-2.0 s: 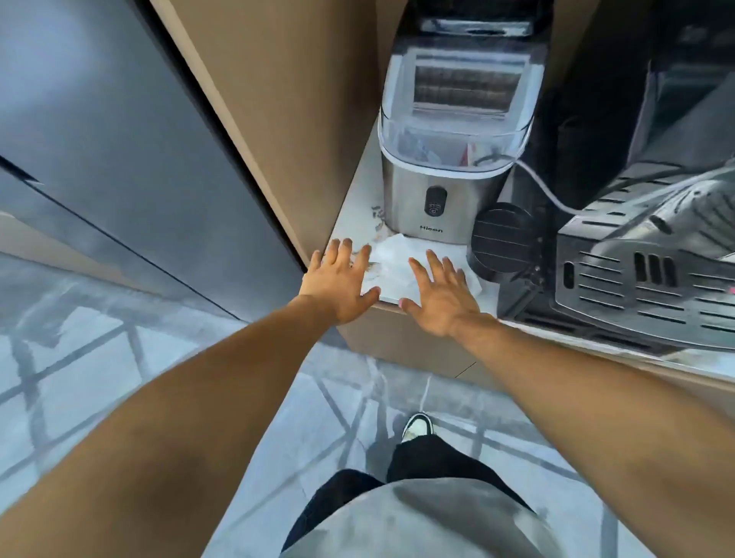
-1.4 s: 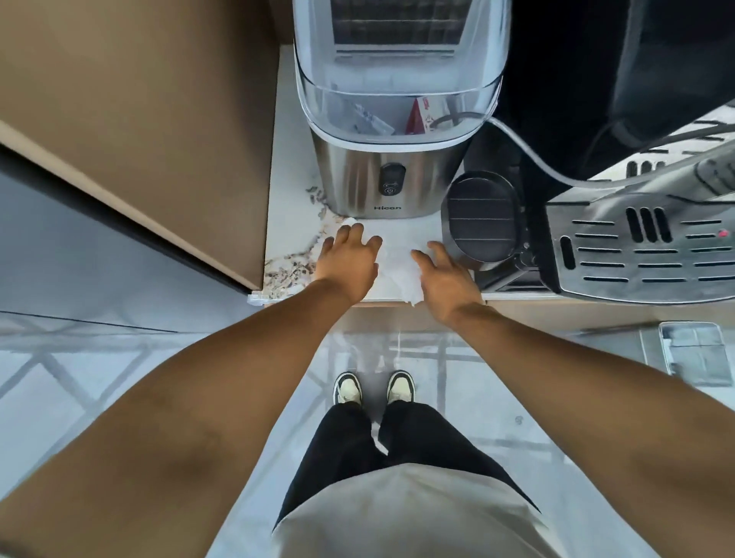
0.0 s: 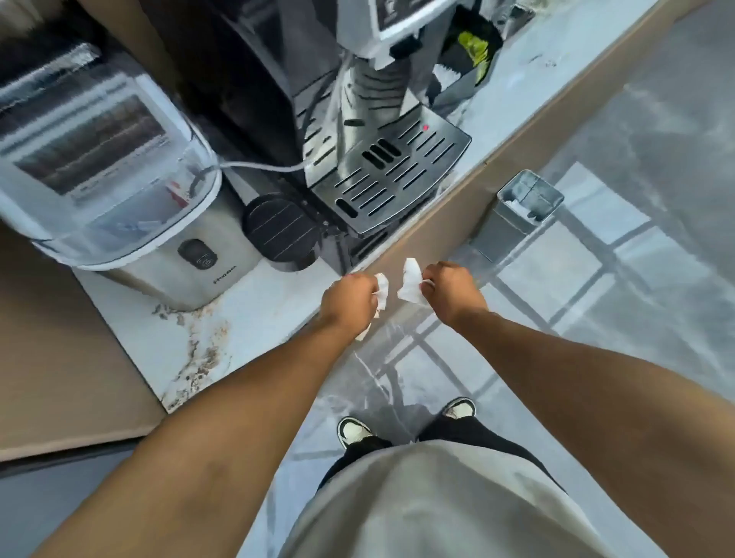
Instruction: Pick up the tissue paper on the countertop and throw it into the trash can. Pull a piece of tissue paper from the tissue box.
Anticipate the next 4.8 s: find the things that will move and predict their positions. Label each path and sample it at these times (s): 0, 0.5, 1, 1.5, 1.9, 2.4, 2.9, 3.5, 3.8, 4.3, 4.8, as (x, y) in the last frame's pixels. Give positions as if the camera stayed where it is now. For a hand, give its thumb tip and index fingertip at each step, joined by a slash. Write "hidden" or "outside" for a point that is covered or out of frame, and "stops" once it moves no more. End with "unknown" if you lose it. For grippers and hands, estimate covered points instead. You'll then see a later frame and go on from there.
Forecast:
crumpled white tissue: (378, 297) (508, 253) (556, 222) (553, 184) (548, 187) (536, 209) (521, 223) (508, 218) stops
crumpled white tissue: (411, 284) (566, 253) (616, 220) (606, 173) (579, 178) (552, 192) (532, 212) (523, 210) stops
left hand: (367, 294)/(371, 295) (524, 240)/(522, 244) (583, 195)/(574, 199) (569, 157)/(567, 158) (556, 158)/(559, 149) (545, 180)/(542, 180) (532, 193)/(526, 194) (546, 170)/(530, 177) (567, 146)/(547, 158) (597, 114)/(565, 129) (618, 63)/(579, 77)
right hand: (429, 281)/(428, 288) (596, 257)/(596, 266) (650, 218)/(644, 225) (631, 158)/(626, 163) (608, 157)/(606, 163) (568, 168)/(567, 175) (543, 188)/(547, 191) (551, 166)/(548, 166) (583, 137)/(575, 137) (612, 103)/(603, 107) (640, 47)/(625, 50)

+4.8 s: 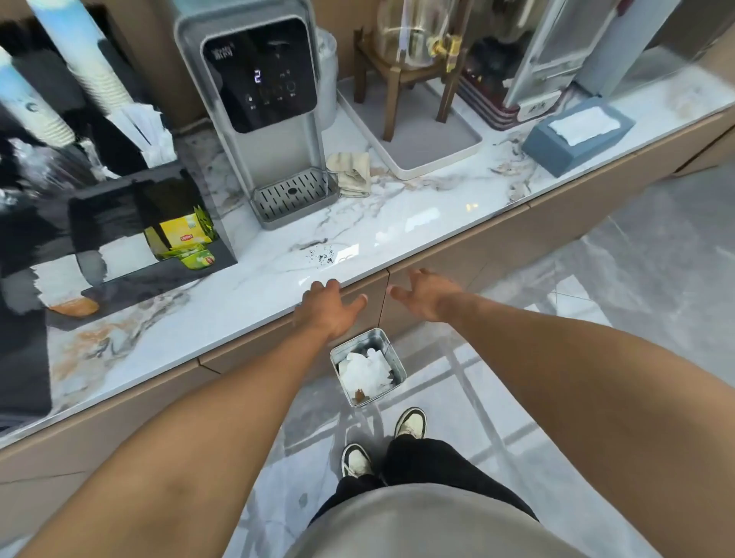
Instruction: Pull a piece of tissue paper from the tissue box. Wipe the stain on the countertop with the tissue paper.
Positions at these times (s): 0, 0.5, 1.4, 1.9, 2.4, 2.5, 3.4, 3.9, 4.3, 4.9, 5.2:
flat white tissue sheet: (585, 124) (585, 124) (585, 124) (585, 124) (582, 127) (580, 128) (560, 124) (523, 149) (466, 214) (370, 247) (325, 229)
left hand: (365, 297)/(337, 290) (422, 234)/(388, 221) (617, 158)/(580, 146) (590, 128)/(569, 122) (574, 128)/(557, 122) (570, 129)/(556, 123) (545, 123)/(540, 121) (510, 156)/(503, 159) (447, 227)/(442, 228) (343, 259)/(342, 261) (301, 240)/(310, 243)
right hand: (387, 288)/(405, 272) (454, 227)/(471, 214) (664, 167)/(668, 159) (634, 134)/(631, 127) (610, 115)/(605, 106) (608, 116)/(603, 109) (580, 104)/(576, 109) (534, 128)/(535, 132) (477, 184)/(477, 189) (383, 212)/(383, 217) (339, 203)/(333, 208)

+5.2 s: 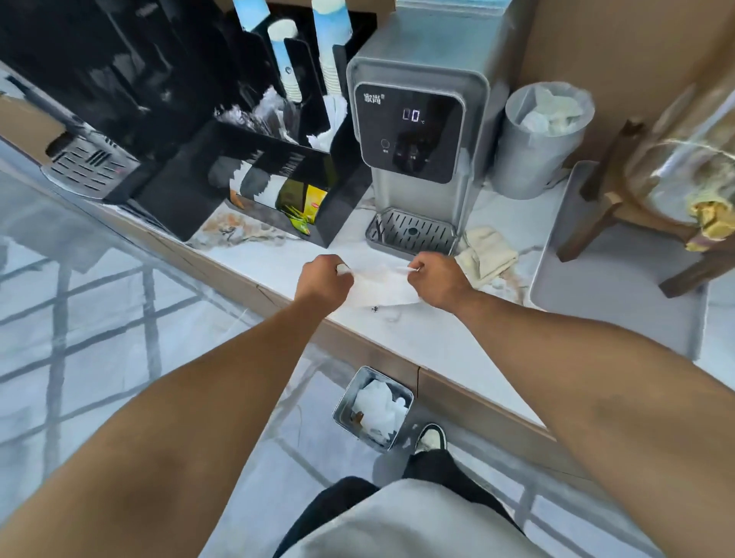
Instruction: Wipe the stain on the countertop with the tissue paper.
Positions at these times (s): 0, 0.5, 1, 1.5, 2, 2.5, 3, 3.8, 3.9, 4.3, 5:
flat white tissue sheet: (379, 285) (382, 268) (369, 264) (372, 265) (374, 277) (374, 267) (359, 289) (385, 278) (376, 282) (343, 329) (341, 337)
left hand: (342, 277)/(345, 285) (350, 255)/(353, 260) (344, 259)/(349, 239) (329, 275)/(345, 259) (348, 272)/(359, 255) (341, 266)/(352, 251) (336, 270)/(349, 253) stops
right hand: (414, 275)/(408, 275) (414, 264)/(414, 264) (391, 268)/(401, 263) (386, 267)/(385, 268) (388, 284)/(384, 279) (388, 273)/(380, 267) (375, 282)/(363, 282) (398, 283)/(392, 275) (387, 292)/(383, 284) (361, 320)/(355, 313) (358, 338)/(350, 330)

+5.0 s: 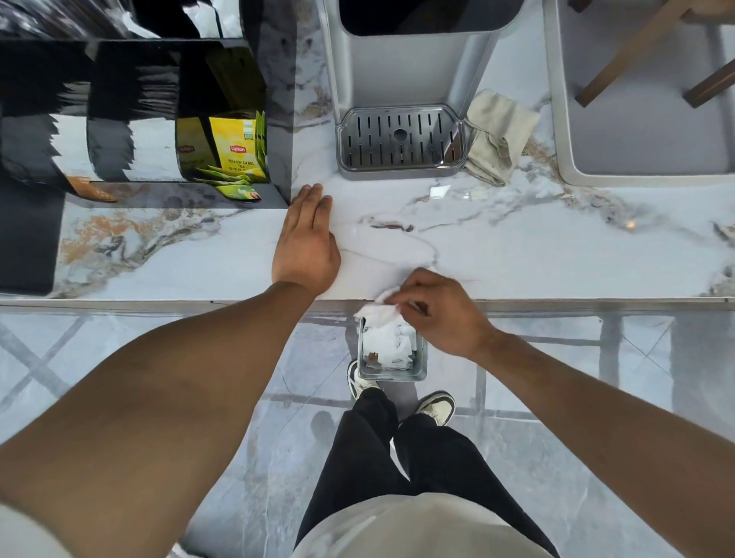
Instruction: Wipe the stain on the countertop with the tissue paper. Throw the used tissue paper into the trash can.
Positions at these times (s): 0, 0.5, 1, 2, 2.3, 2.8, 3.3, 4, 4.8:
flat white tissue sheet: (378, 313) (361, 298) (399, 211) (394, 245) (352, 217) (409, 217) (397, 318) (399, 290) (407, 384)
left hand: (321, 232)/(322, 199) (321, 232)/(322, 199) (322, 231)/(322, 199) (323, 232)/(322, 200) (324, 229)/(322, 200) (324, 231)/(323, 201) (322, 231)/(323, 201) (398, 299)/(395, 297) (387, 389)/(397, 377)
right hand: (405, 306)/(389, 302) (387, 296)/(372, 294) (427, 216)/(418, 207) (424, 249)/(409, 235) (386, 221)/(362, 212) (438, 215)/(422, 206) (426, 313)/(408, 309) (423, 300)/(419, 282) (443, 384)/(438, 374)

